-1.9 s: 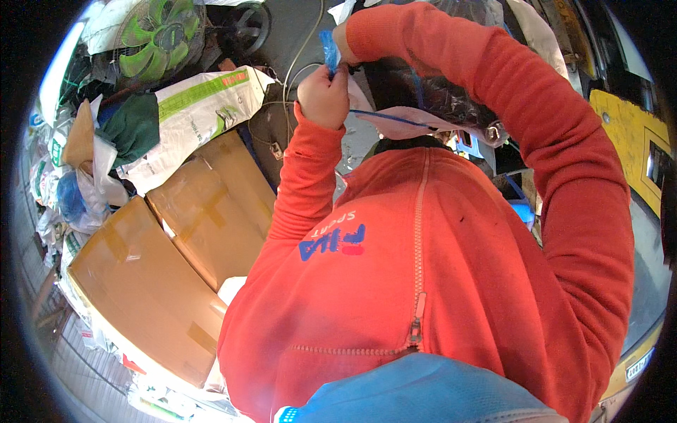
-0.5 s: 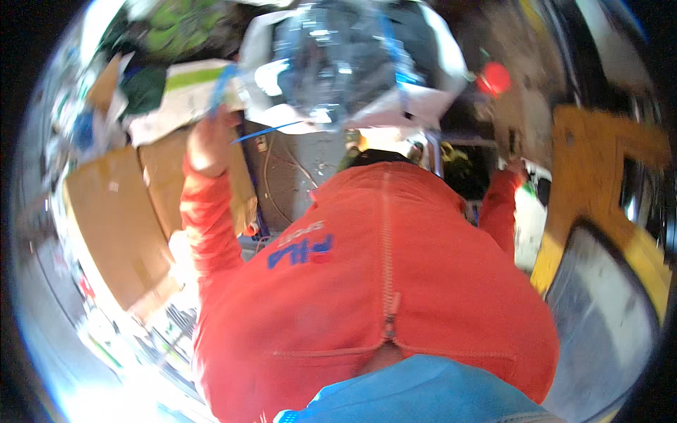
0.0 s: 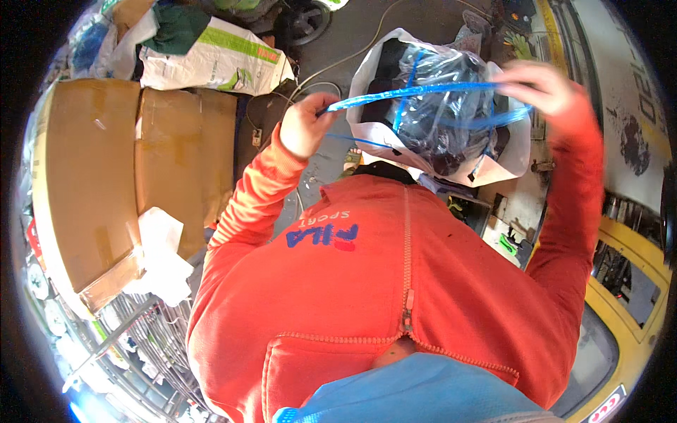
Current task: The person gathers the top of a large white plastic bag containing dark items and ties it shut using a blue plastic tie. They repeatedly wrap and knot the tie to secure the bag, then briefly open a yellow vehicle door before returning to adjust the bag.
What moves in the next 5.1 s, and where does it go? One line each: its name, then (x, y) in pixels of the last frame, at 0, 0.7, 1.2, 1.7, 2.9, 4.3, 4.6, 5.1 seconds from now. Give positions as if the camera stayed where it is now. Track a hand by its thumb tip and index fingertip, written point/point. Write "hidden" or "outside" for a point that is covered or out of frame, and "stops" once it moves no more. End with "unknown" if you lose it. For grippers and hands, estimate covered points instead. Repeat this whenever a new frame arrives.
blue plastic tie: (434, 90) (377, 67) (379, 68) (385, 77) (378, 108) (361, 43) (342, 24) (423, 59)
large white bag of dark items: (439, 111) (438, 104) (432, 105) (423, 97) (415, 101) (440, 121) stops
yellow sliding machine door: (608, 323) (608, 323) (608, 323) (608, 323) (608, 323) (608, 323) (608, 323) (515, 340)
left hand: (340, 112)/(340, 105) (356, 87)/(359, 88) (358, 84)/(362, 87) (361, 88)/(364, 90) (364, 95)/(370, 87) (357, 87)/(360, 91) (350, 62)/(352, 71) (392, 45)/(387, 57)
right hand: (500, 88)/(487, 79) (381, 87)/(387, 85) (385, 82)/(395, 84) (397, 91)/(405, 88) (378, 97)/(369, 93) (519, 130)/(551, 102) (545, 386)/(549, 401) (474, 411)/(470, 409)

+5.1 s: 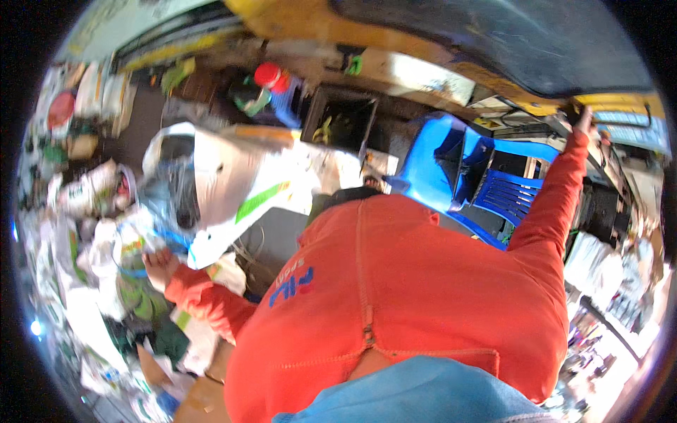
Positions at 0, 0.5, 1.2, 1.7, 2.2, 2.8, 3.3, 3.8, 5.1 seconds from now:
blue plastic tie: (148, 233) (143, 230) (142, 252) (157, 260) (156, 262) (159, 262) (135, 241) (139, 224) (159, 267)
yellow sliding machine door: (476, 42) (392, 29) outside (161, 8) (161, 8) (161, 8) (161, 8) (161, 8) outside
black molded plastic part: hidden hidden hidden hidden hidden hidden (525, 140) (500, 183) hidden
left hand: (144, 255)/(149, 260) (141, 225)/(144, 230) (149, 220)/(153, 218) (154, 221)/(159, 218) (154, 238)/(159, 235) (159, 243)/(163, 239) (147, 221)/(151, 223) (148, 205)/(151, 209) (163, 251)/(166, 250)
right hand: (595, 110)/(594, 114) (571, 91)/(576, 96) (373, 17)/(370, 6) unknown

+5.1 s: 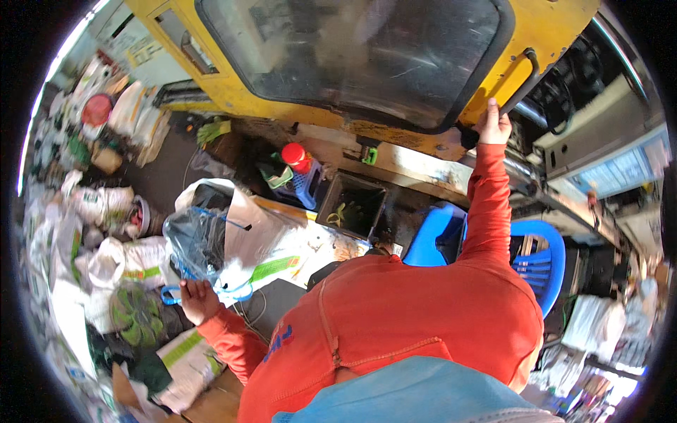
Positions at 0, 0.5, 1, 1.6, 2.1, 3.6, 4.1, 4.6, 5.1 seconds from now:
blue plastic tie: (171, 295) (165, 293) (155, 291) (160, 268) (152, 258) hidden hidden hidden (109, 254)
yellow sliding machine door: (349, 53) (460, 91) (412, 81) stops
left hand: (179, 283)/(183, 283) (174, 279)/(177, 282) (164, 279)/(171, 278) (161, 281)/(184, 289) (146, 254)/(158, 258) (167, 255)/(170, 256) (166, 258)/(169, 259) (158, 249)/(161, 252) (102, 248)/(106, 249)
right hand: (492, 101)/(487, 114) (581, 150)/(577, 153) (544, 137)/(558, 142) (208, 283)/(203, 271) (162, 270)/(170, 252) (162, 314)/(164, 312) (163, 314)/(166, 312) (146, 297)/(151, 293) (118, 228)/(127, 226)

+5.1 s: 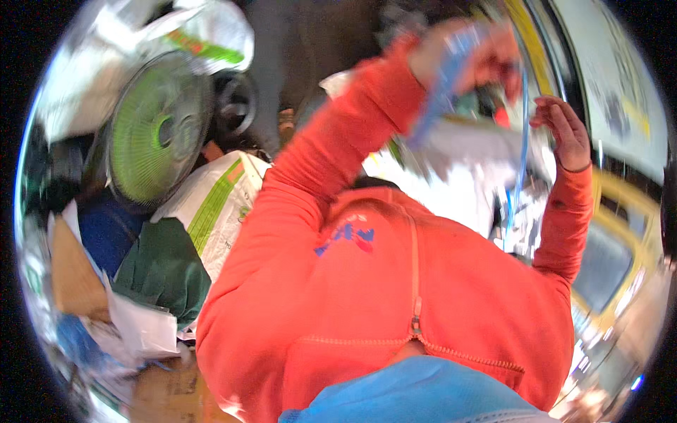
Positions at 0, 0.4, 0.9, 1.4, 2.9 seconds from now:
blue plastic tie: (465, 58) (587, 295) (540, 224) (537, 230) (565, 230)
large white bag of dark items: (465, 148) (465, 148) (493, 183) (488, 171) (527, 221)
left hand: (502, 49)/(509, 77) (621, 282)/(621, 271) (508, 197)/(510, 190) (494, 197)/(495, 193) (494, 253)/(490, 247)
right hand: (540, 100)/(523, 93) (533, 278)/(519, 260) (530, 267)/(519, 276) (547, 241)/(541, 248) (625, 201)/(625, 195)

